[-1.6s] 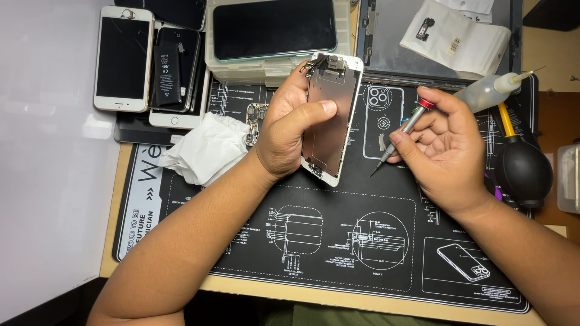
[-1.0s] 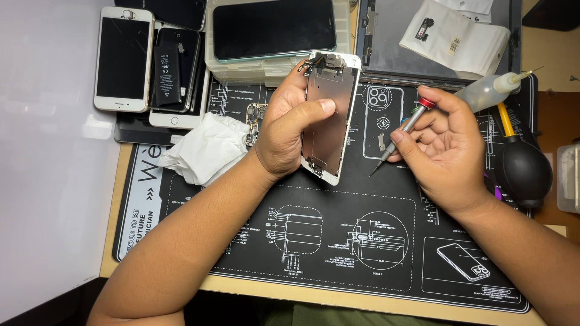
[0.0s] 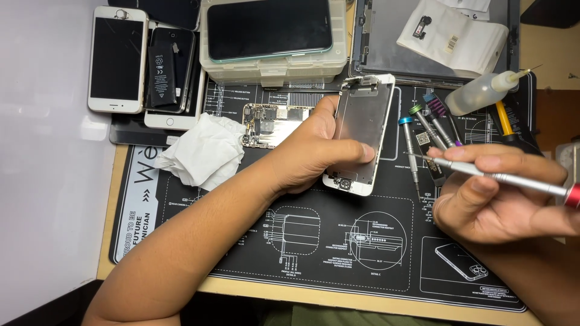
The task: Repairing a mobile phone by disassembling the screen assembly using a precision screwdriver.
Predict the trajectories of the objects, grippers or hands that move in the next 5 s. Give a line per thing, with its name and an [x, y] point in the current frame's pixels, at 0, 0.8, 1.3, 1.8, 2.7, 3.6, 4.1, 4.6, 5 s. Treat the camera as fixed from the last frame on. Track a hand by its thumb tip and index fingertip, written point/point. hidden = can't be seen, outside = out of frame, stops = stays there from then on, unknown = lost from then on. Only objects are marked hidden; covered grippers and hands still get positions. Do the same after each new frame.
white phone screen assembly: [360, 134] [364, 127] [364, 127] [364, 128] [362, 121] [359, 117] [358, 116] [358, 115] [347, 101]
red-capped precision screwdriver: [498, 177] [482, 196] [473, 196] [472, 195] [479, 178] [475, 176] [474, 172] [471, 170] [478, 144]
left hand: [370, 152]/[361, 109] [374, 171]/[356, 104] [375, 171]/[356, 105] [375, 171]/[356, 106] [379, 167]/[355, 99] [377, 162]/[349, 92] [377, 162]/[349, 93] [376, 160]/[350, 96] [353, 128]/[339, 78]
right hand: [488, 173]/outside [465, 184]/outside [460, 185]/[566, 216] [457, 186]/[565, 215] [469, 178]/[567, 191] [456, 172]/[564, 183] [474, 179]/[565, 177] [452, 164]/[560, 170] [459, 141]/[563, 140]

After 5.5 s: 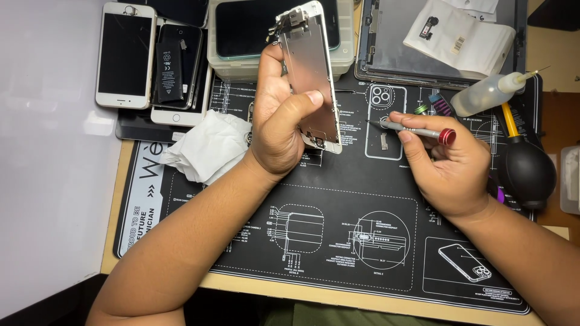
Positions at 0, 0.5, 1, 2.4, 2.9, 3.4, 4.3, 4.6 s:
white phone screen assembly: [311, 78] [317, 83] [319, 84] [324, 89] [326, 91] [327, 91] [328, 93] [339, 100]
red-capped precision screwdriver: [412, 129] [408, 132] [422, 126] [415, 131] [415, 129] [414, 129] [413, 133] [428, 132]
left hand: [315, 94]/[303, 60] [322, 98]/[307, 63] [325, 100]/[310, 65] [330, 107]/[314, 68] [331, 109]/[317, 69] [332, 108]/[318, 69] [335, 109]/[319, 69] [342, 111]/[332, 62]
right hand: [405, 133]/[405, 123] [399, 134]/[401, 125] [412, 130]/[422, 120] [409, 131]/[440, 85] [410, 128]/[439, 81] [409, 128]/[438, 83] [400, 134]/[434, 88] [419, 132]/[462, 91]

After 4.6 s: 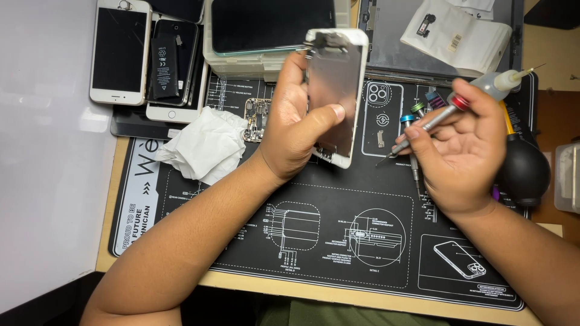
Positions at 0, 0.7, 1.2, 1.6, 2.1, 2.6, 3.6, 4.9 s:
white phone screen assembly: [334, 97] [361, 158] [370, 164] [370, 163] [370, 163] [369, 155] [370, 153] [381, 115]
red-capped precision screwdriver: [424, 129] [465, 241] [464, 230] [460, 229] [455, 225] [453, 215] [461, 205] [477, 190]
left hand: [338, 107]/[328, 59] [373, 152]/[369, 139] [371, 174]/[375, 142] [371, 174]/[376, 140] [373, 174]/[375, 140] [372, 165]/[373, 132] [375, 164]/[372, 130] [368, 143]/[374, 85]
right hand: [415, 129]/[458, 88] [453, 227]/[537, 270] [459, 227]/[562, 274] [450, 218]/[557, 270] [438, 219]/[533, 253] [437, 210]/[520, 232] [457, 216]/[553, 230] [453, 181]/[546, 219]

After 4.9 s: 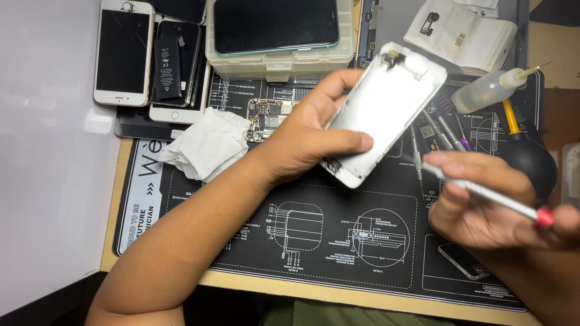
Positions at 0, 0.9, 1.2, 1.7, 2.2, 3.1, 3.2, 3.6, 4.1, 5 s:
white phone screen assembly: [382, 115] [319, 111] [319, 113] [326, 119] [326, 119] [330, 124] [330, 124] [331, 126] [333, 126] [353, 105]
red-capped precision screwdriver: [480, 190] [409, 125] [406, 124] [403, 123] [407, 123] [411, 124] [410, 124] [410, 123] [410, 122] [495, 122]
left hand: [369, 143]/[375, 85] [322, 86]/[329, 61] [325, 88]/[333, 67] [333, 97]/[339, 73] [333, 98]/[341, 74] [338, 104]/[349, 75] [338, 103]/[349, 78] [339, 105]/[353, 71] [341, 106]/[352, 79] [372, 142]/[333, 70]
right hand: [456, 182]/[551, 220] [403, 132]/[431, 106] [402, 132]/[430, 108] [399, 130]/[423, 109] [403, 129]/[430, 105] [403, 126]/[440, 85] [402, 127]/[438, 85] [402, 125]/[438, 83] [402, 125]/[438, 84] [496, 121]/[571, 107]

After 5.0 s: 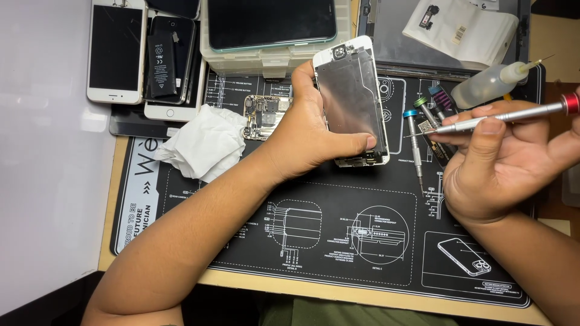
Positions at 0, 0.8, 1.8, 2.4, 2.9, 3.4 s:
red-capped precision screwdriver: [496, 119] [465, 115] [465, 115] [464, 114] [475, 120] [477, 119]
right hand: [497, 117]/[574, 102] [466, 108]/[528, 85] [468, 107]/[532, 83] [466, 108]/[528, 84] [472, 115]/[551, 91] [470, 116]/[558, 94]

